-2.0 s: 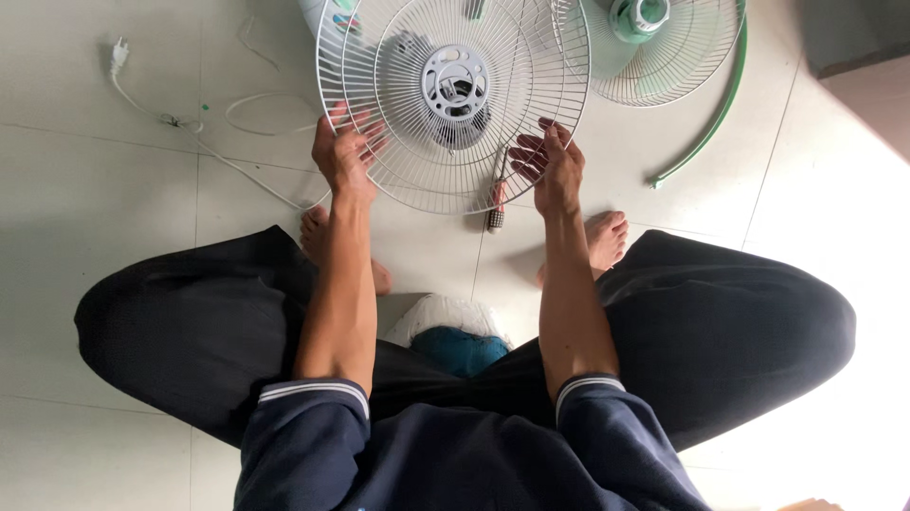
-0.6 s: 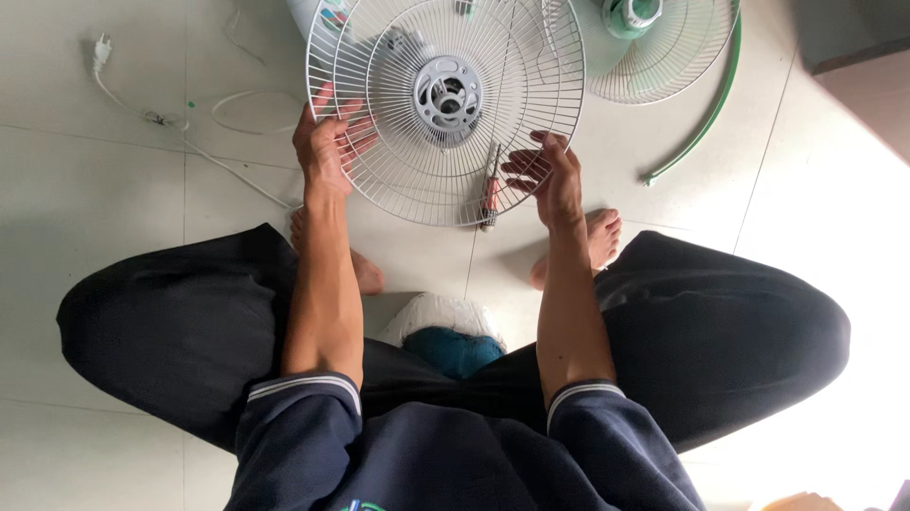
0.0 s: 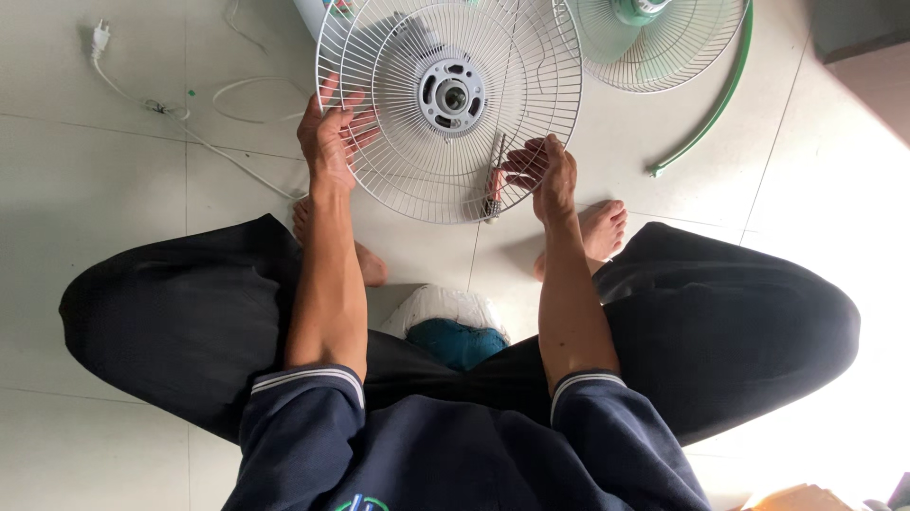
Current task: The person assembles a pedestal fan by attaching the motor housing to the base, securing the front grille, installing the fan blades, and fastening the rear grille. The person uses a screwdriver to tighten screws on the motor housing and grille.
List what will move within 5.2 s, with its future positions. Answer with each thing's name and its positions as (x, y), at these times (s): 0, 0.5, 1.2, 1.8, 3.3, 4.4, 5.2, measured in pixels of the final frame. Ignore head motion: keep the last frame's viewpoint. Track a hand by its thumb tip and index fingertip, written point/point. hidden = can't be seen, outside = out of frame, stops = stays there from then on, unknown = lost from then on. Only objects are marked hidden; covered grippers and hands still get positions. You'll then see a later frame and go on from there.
white wire rear fan grille: (449, 94) (445, 98) (452, 95) (448, 91) (451, 84) (435, 56) (451, 87)
left hand: (347, 110)/(333, 72) (346, 119)/(340, 93) (350, 101)/(332, 69) (342, 91)/(337, 69) (332, 73)/(323, 51) (319, 71)/(302, 37) (337, 78)/(326, 54)
right hand: (555, 134)/(529, 143) (543, 145)/(520, 153) (534, 161)/(519, 160) (513, 165)/(506, 155) (541, 164)/(543, 140) (547, 135)/(532, 127) (481, 193)/(488, 169)

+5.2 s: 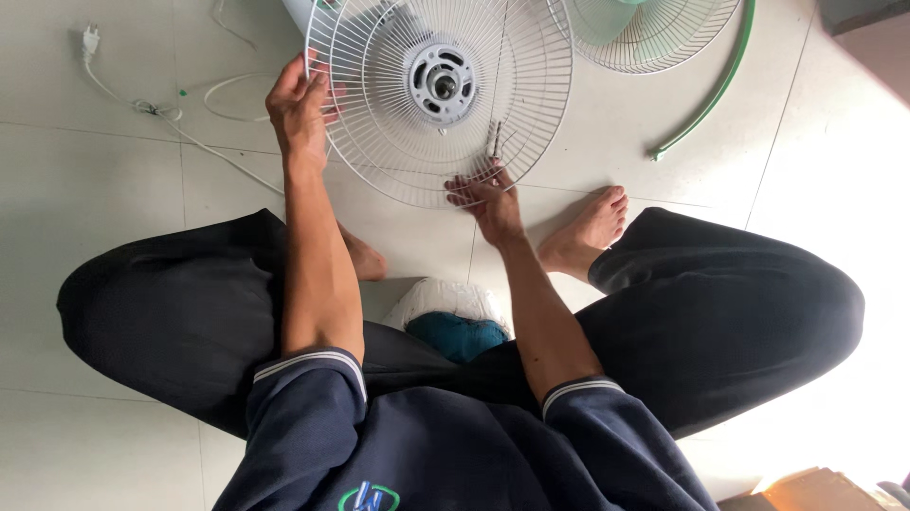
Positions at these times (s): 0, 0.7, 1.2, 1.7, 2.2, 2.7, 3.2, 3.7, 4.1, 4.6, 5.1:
left hand: (323, 76)/(312, 51) (322, 73)/(310, 45) (326, 91)/(314, 64) (320, 90)/(325, 74) (356, 124)/(360, 100) (355, 127)/(365, 109) (338, 109)/(347, 97) (344, 114)/(341, 99) (390, 102)/(371, 64) (419, 116)/(411, 65) (432, 119)/(415, 63)
right hand: (475, 186)/(482, 161) (464, 181)/(468, 165) (492, 166)/(491, 159) (541, 140)/(522, 135) (545, 120)/(521, 123) (554, 108)/(535, 107) (558, 110)/(539, 103) (558, 108)/(539, 105) (560, 95)/(580, 78) (503, 76)/(499, 65) (547, 89)/(539, 85)

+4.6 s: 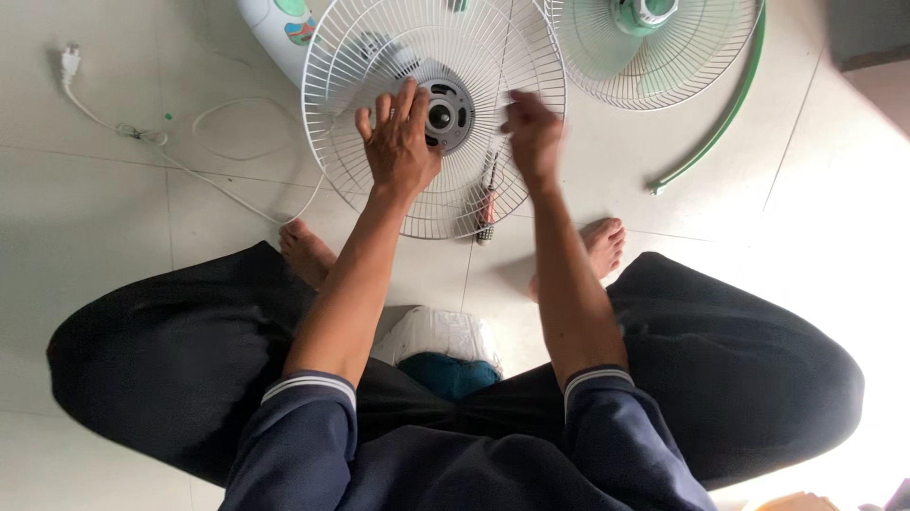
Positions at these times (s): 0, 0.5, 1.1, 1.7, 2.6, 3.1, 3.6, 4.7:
white wire rear fan grille: (435, 111) (434, 105) (435, 94) (443, 83) (436, 90) (442, 88) (443, 87) (452, 95)
white plastic locking ring nut: (655, 9) (655, 9) (655, 9) outside (519, 62) (489, 89) (452, 98) (452, 97)
left hand: (427, 140)/(422, 89) (440, 142)/(426, 86) (443, 137)/(431, 87) (449, 130)/(437, 80) (447, 136)/(431, 78) (449, 128)/(432, 81) (448, 132)/(429, 83) (454, 133)/(423, 76)
right hand: (516, 103)/(511, 91) (560, 119)/(551, 113) (640, 78)/(635, 72) (625, 26)/outside (556, 45)/(499, 30) (481, 112)/(485, 47) (460, 128)/(449, 72) (443, 133)/(447, 73)

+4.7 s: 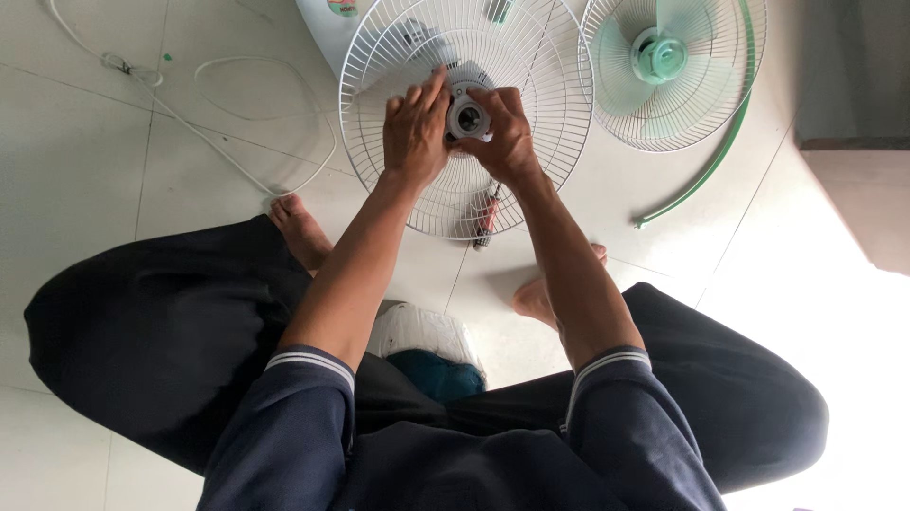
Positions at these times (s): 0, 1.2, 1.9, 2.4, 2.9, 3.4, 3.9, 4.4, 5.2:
right hand: (452, 149)/(469, 93) (504, 146)/(491, 115) (491, 140)/(494, 137) (484, 146)/(494, 140) (472, 136)/(493, 117) (469, 148)/(485, 97) (462, 151)/(490, 104) (465, 154)/(476, 95) (469, 157)/(470, 97)

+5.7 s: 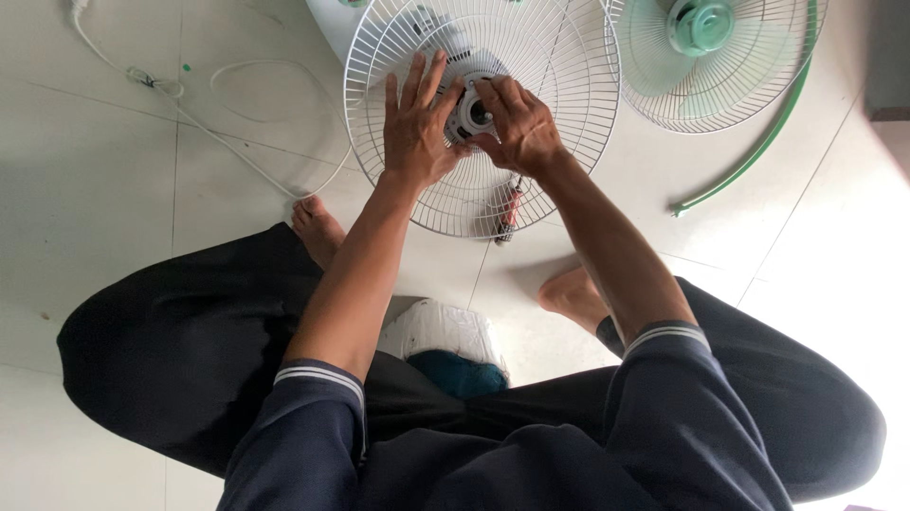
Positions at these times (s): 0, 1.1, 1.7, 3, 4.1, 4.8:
left hand: (475, 152)/(458, 80) (474, 161)/(457, 75) (475, 162)/(455, 77) (380, 107)/(386, 102) stops

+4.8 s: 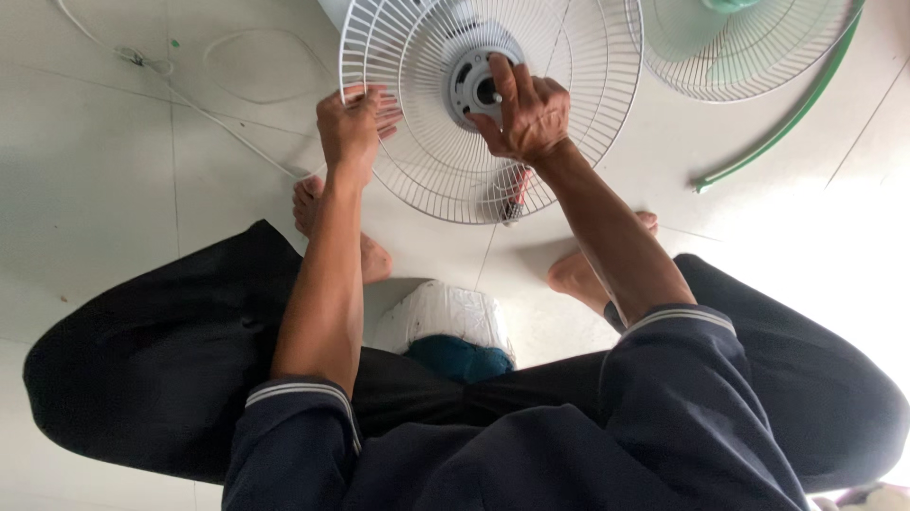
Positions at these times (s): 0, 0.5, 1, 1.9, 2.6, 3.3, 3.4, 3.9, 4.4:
left hand: (375, 93)/(385, 88) (377, 92)/(385, 87) (377, 91)/(386, 86) (382, 87)/(385, 86) (449, 120)/(423, 52) (484, 137)/(468, 69) (484, 134)/(467, 69) (472, 126)/(468, 73) (484, 130)/(466, 63)
right hand: (467, 109)/(496, 52) (467, 103)/(507, 51) (467, 101)/(509, 51) (467, 104)/(509, 51) (498, 141)/(535, 102) (481, 124)/(495, 62) (478, 124)/(496, 64) (469, 103)/(496, 65) (483, 127)/(497, 54)

